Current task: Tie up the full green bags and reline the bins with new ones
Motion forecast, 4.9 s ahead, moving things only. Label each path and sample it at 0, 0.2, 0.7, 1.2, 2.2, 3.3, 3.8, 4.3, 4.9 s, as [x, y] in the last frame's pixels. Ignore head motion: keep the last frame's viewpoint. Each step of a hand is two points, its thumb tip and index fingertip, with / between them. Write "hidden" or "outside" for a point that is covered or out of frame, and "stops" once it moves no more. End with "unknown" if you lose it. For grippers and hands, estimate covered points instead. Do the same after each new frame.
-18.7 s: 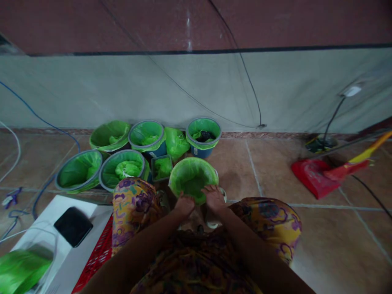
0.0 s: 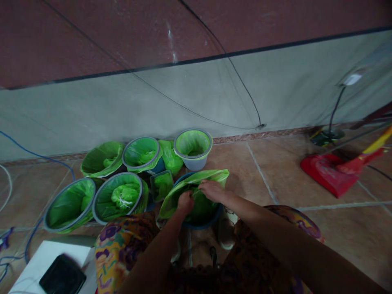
left hand: [191, 197]/[194, 197] [191, 197]/[194, 199] [195, 202]/[195, 204] [183, 184]/[179, 179] [180, 191]/[183, 188] [202, 181]/[203, 183] [190, 170]/[193, 174] [204, 187]/[207, 191] [198, 174]/[197, 182]
right hand: [203, 192]/[199, 192] [199, 194]/[197, 194] [195, 188]/[193, 189] [199, 181]/[198, 185] [193, 180]/[189, 182] [207, 151]/[205, 150] unknown

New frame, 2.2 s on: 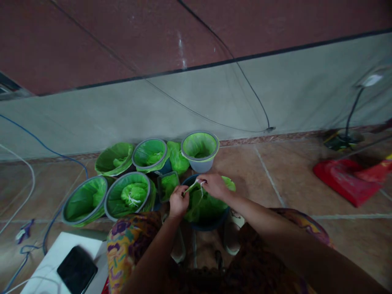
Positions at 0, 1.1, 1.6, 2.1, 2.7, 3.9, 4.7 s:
green drawstring trash bag: [206, 203] [205, 197] [202, 194] [203, 198] [201, 197] [203, 194] [201, 198]
left hand: [186, 191]/[190, 189] [208, 183]/[210, 184] [197, 171]/[200, 176] [211, 189]/[213, 192] [205, 175]/[203, 183] [203, 184]/[206, 184] [200, 178]/[206, 177]
right hand: [200, 181]/[196, 183] [215, 152]/[212, 151] unknown

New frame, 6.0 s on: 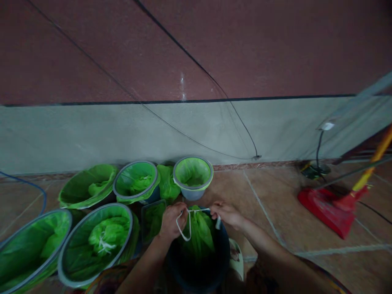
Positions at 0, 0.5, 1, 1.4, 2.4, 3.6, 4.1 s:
green drawstring trash bag: [198, 233] [198, 232] [202, 237] [202, 239] [204, 239] [199, 247] [193, 247]
left hand: [186, 211]/[189, 217] [191, 205]/[187, 214] [209, 214]/[206, 222] [204, 208]/[202, 215] [199, 213]/[202, 210] [199, 227]/[197, 229] [206, 234]/[208, 212]
right hand: [208, 209]/[211, 215] [207, 211]/[212, 218] [203, 190]/[200, 202] [198, 212]/[196, 213] [203, 213]/[201, 218] unknown

